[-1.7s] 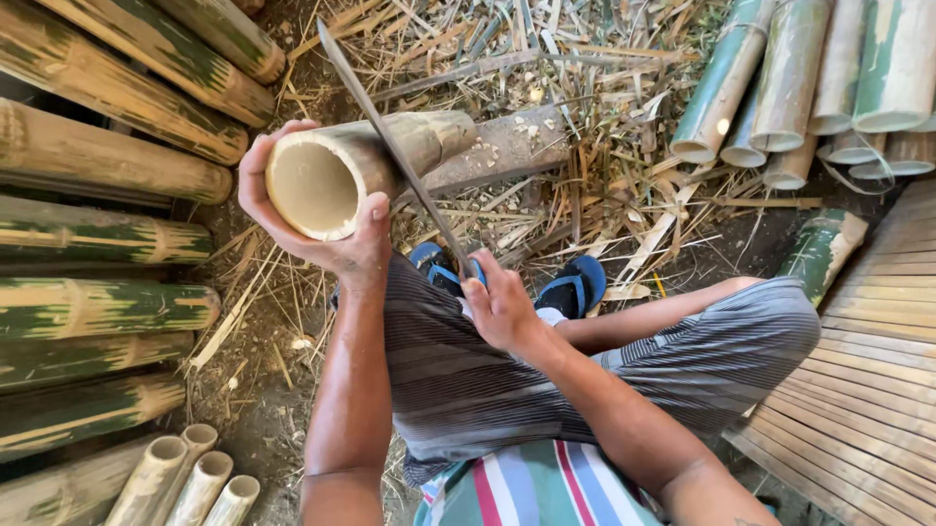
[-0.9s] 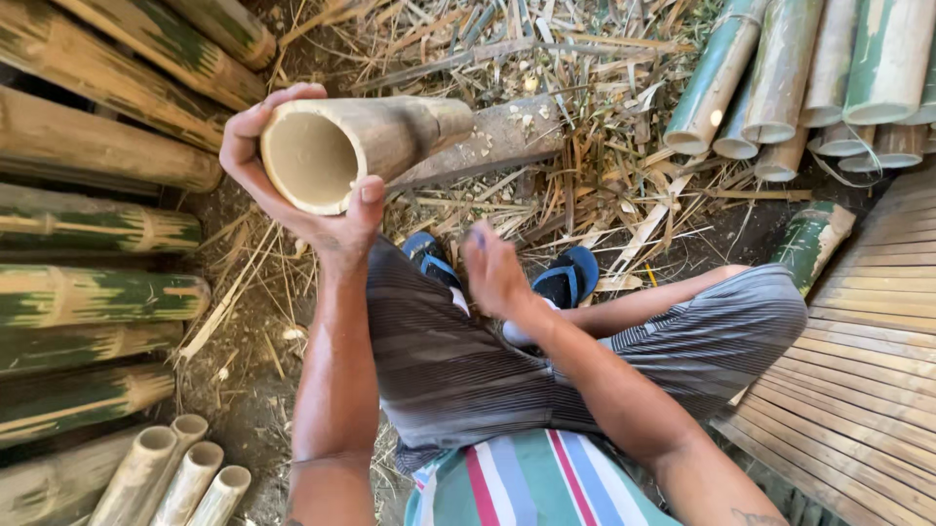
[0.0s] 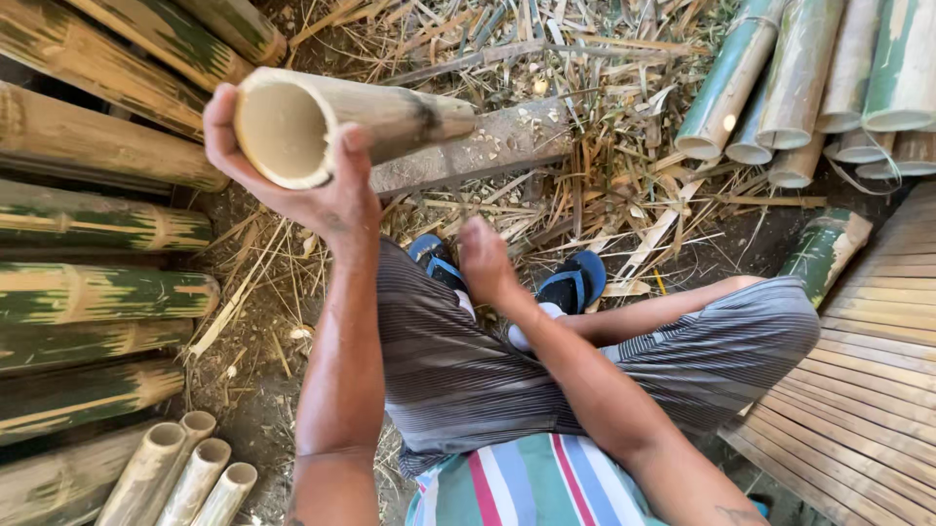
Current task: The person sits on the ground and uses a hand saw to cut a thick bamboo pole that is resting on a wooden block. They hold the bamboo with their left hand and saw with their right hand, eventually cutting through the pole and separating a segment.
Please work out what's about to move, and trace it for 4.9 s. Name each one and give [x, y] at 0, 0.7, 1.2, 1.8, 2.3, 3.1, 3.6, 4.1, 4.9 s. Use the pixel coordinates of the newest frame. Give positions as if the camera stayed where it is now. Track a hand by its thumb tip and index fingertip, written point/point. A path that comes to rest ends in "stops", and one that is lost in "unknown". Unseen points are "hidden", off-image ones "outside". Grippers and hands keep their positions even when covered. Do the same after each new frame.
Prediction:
partly peeled thick bamboo tube: [355, 123] [369, 64] [360, 71] [351, 89] [333, 113] [353, 134] [355, 132] [353, 129] [345, 137]
machete with blue handle: [454, 157] [507, 175] [509, 179] [503, 183] [500, 165] [482, 134] [488, 141] [495, 125] [476, 146]
left hand: [350, 130]/[223, 111] [330, 5]/outside [355, 34]/[239, 20] [348, 80]/[266, 60] [321, 101]/[238, 120] [288, 113]/[237, 119] [286, 109]/[238, 112] [285, 106]/[241, 104] [295, 118]/[227, 124]
right hand: [472, 226]/[470, 244] [521, 222]/[516, 243] [510, 220]/[518, 227] [503, 242]/[516, 241] [511, 227]/[521, 226] [490, 175]/[500, 160] [498, 188]/[507, 176] [499, 180]/[509, 164] [495, 195]/[506, 185]

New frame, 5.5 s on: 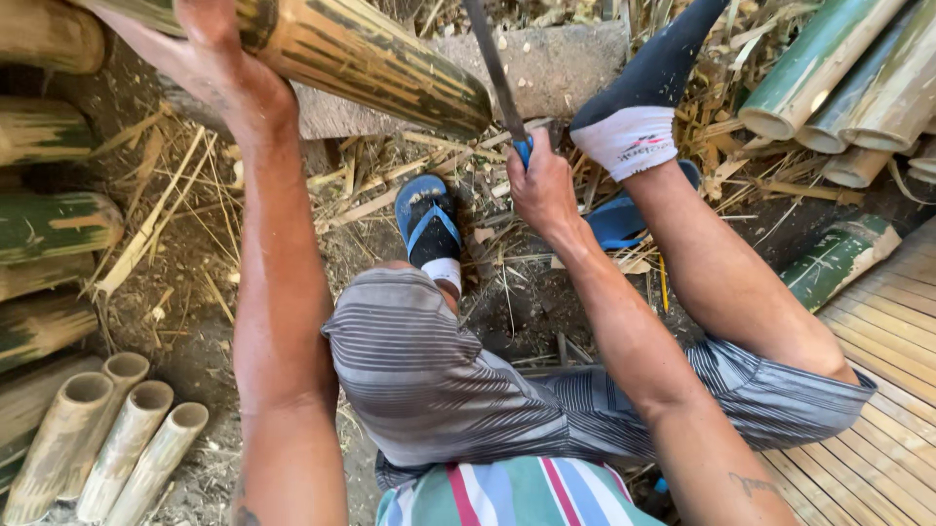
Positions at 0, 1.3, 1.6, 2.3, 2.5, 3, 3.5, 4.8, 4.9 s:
partly peeled thick bamboo tube: [304, 32] [330, 13] [334, 17] [346, 28] [341, 27] [336, 20] hidden outside outside
machete with blue handle: [494, 70] [506, 75] [514, 65] [521, 70] [544, 66] [511, 69] [488, 67] [490, 26] [506, 28]
left hand: [206, 21]/outside outside unknown
right hand: [509, 146]/[525, 139] [519, 173]/[529, 167] [517, 159]/[529, 155] [528, 147]/[541, 135] [531, 150]/[551, 128] [526, 160]/[538, 146] [503, 140]/[517, 127] [502, 134]/[519, 117] [506, 131]/[520, 117]

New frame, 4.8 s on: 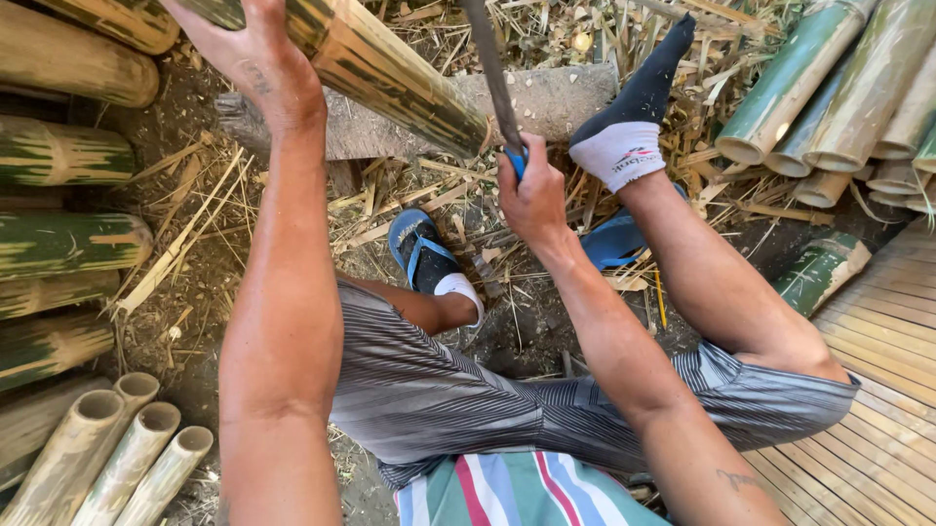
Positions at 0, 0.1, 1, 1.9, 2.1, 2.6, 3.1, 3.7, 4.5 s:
partly peeled thick bamboo tube: [344, 47] [340, 47] [338, 46] [355, 42] [354, 39] [361, 45] [349, 40] [361, 39] [357, 48]
machete with blue handle: [491, 70] [505, 72] [494, 70] [522, 86] [533, 77] [524, 79] [529, 72] [504, 79] [523, 82]
left hand: outside outside [266, 13]/outside outside outside outside outside outside outside
right hand: [504, 160]/[518, 146] [506, 158]/[519, 146] [506, 161]/[521, 148] [524, 174]/[538, 163] [522, 156]/[538, 143] [514, 157]/[526, 146] [521, 149]/[538, 137] [517, 155]/[524, 153] [517, 156]/[534, 143]

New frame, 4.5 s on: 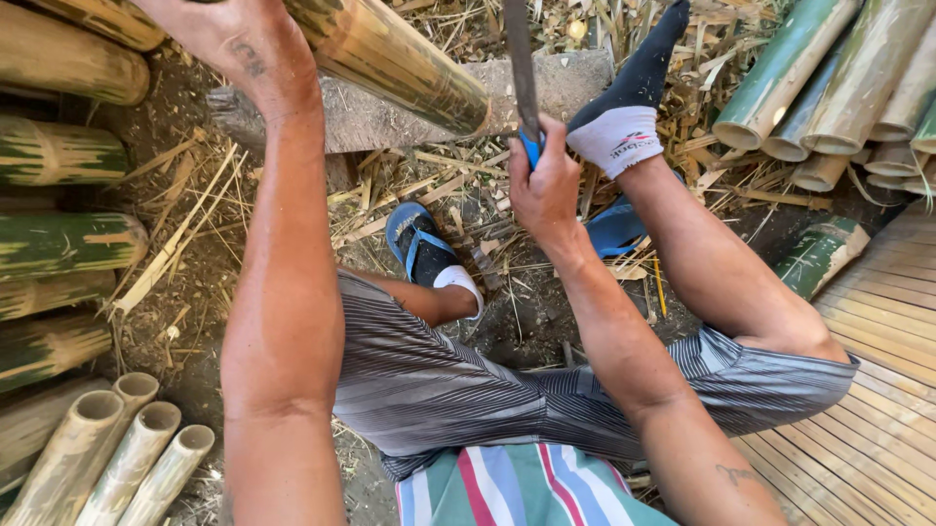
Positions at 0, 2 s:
machete with blue handle: [522, 66] [489, 76]
right hand: [516, 144]/[533, 130] [508, 161]/[517, 159]

